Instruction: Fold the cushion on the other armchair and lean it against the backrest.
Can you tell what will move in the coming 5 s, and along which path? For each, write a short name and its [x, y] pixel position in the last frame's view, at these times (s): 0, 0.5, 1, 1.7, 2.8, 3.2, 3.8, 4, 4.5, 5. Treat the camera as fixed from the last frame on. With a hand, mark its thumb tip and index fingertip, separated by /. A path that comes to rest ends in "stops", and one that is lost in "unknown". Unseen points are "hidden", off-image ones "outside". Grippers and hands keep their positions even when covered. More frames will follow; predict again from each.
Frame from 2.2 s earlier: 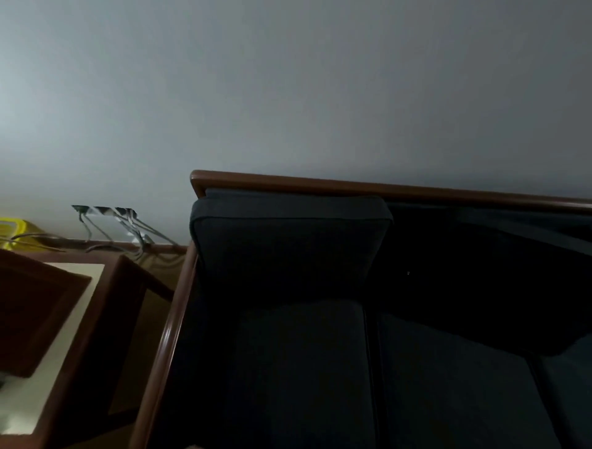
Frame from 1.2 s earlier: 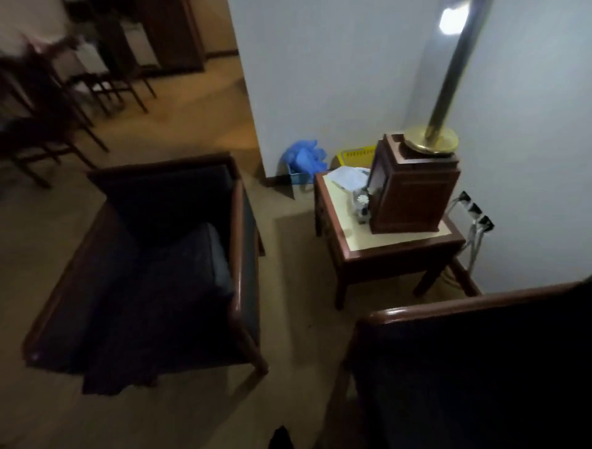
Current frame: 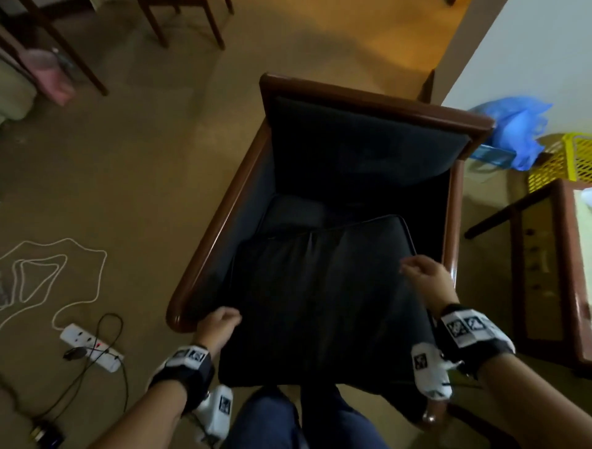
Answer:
dark zippered back cushion: [324, 304] [336, 315] [333, 308] [329, 237] [341, 260] [337, 199] [310, 193] [306, 193] [348, 173] [358, 197]
left hand: [239, 322]/[242, 322] [256, 270]/[233, 275] [250, 253]/[239, 267] [212, 175]/[222, 187] [233, 237]/[246, 194] [262, 168]/[272, 107] [279, 204]/[293, 123] [231, 202]/[248, 143] [273, 143]/[281, 90] [332, 182]/[329, 121]
right hand: [392, 268]/[394, 268] [387, 238]/[411, 249] [402, 239]/[423, 247] [478, 239]/[453, 240] [291, 257]/[304, 222] [345, 230]/[375, 170] [348, 216]/[394, 145] [343, 219]/[384, 142] [430, 192]/[470, 151] [336, 203]/[368, 139]

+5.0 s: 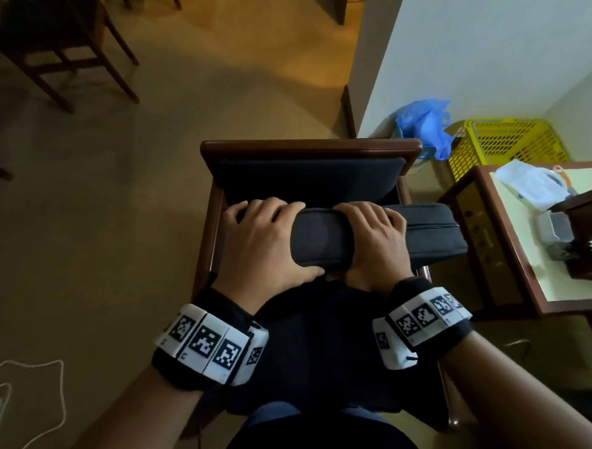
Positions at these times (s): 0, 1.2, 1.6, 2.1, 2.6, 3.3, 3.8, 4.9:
dark zippered back cushion: [338, 255] [335, 285] [327, 319] [325, 306] [321, 241] [307, 186] [315, 182] [298, 205]
left hand: [322, 267]/[299, 208] [326, 289]/[306, 262] [236, 327]/[225, 352] [245, 328]/[252, 348] [232, 233]/[234, 248] [224, 161]/[227, 184] [228, 176]/[232, 168] unknown
right hand: [325, 275]/[336, 209] [412, 279]/[431, 242] [408, 256]/[443, 260] [389, 245]/[444, 254] [394, 204]/[439, 216] [403, 155]/[409, 164] [407, 182]/[414, 191] unknown

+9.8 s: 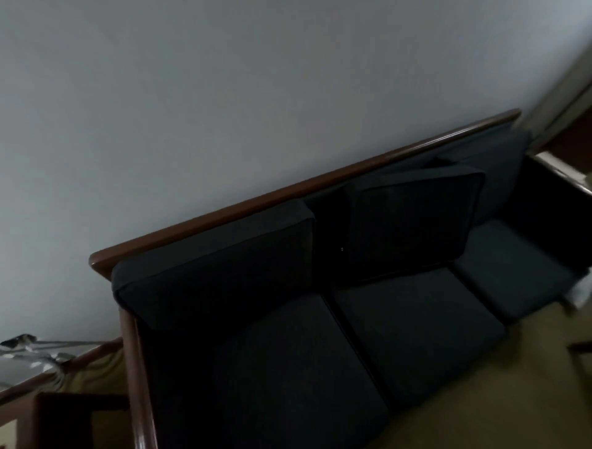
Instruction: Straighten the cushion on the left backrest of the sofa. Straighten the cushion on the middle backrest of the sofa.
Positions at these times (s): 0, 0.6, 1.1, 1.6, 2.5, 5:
dark sofa back cushion: [412, 222] [412, 222] [412, 222] [412, 222] [404, 221] [352, 221]

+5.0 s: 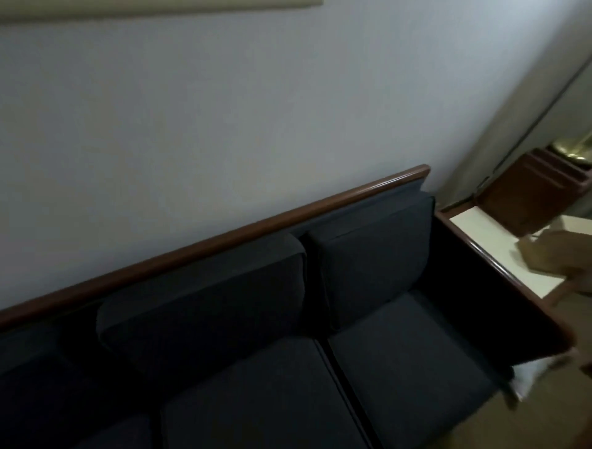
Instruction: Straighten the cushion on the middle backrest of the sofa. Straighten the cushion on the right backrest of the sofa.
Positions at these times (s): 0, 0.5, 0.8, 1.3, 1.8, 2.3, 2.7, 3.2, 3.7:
dark sofa back cushion: [375, 259] [375, 259] [375, 259] [375, 259] [377, 243] [379, 241] [377, 232] [383, 231] [385, 233]

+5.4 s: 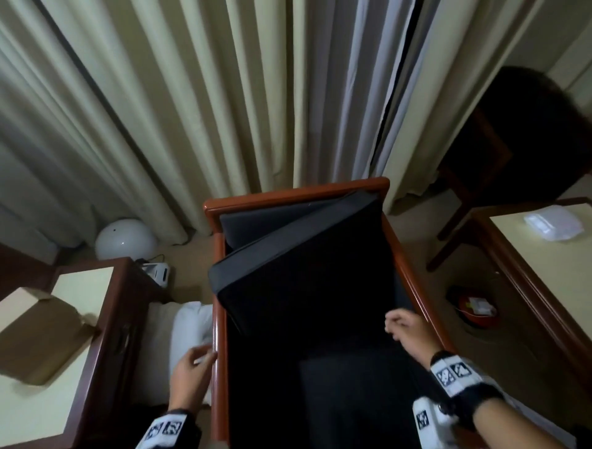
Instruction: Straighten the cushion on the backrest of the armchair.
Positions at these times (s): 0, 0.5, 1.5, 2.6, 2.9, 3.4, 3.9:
dark gray armchair back cushion: [301, 268] [306, 255] [322, 231] [314, 225] [301, 235] [304, 231] [306, 230]
left hand: [217, 351]/[215, 348] [241, 257]/[208, 262] [253, 232]/[241, 216] [250, 217]/[243, 201] [235, 241]/[225, 227] [230, 229]/[225, 245] [234, 227]/[221, 235]
right hand: [385, 329]/[383, 326] [362, 207]/[377, 197] [394, 211]/[403, 209] [396, 226]/[402, 218] [373, 212]/[381, 205] [373, 201]/[386, 220] [373, 200]/[383, 208]

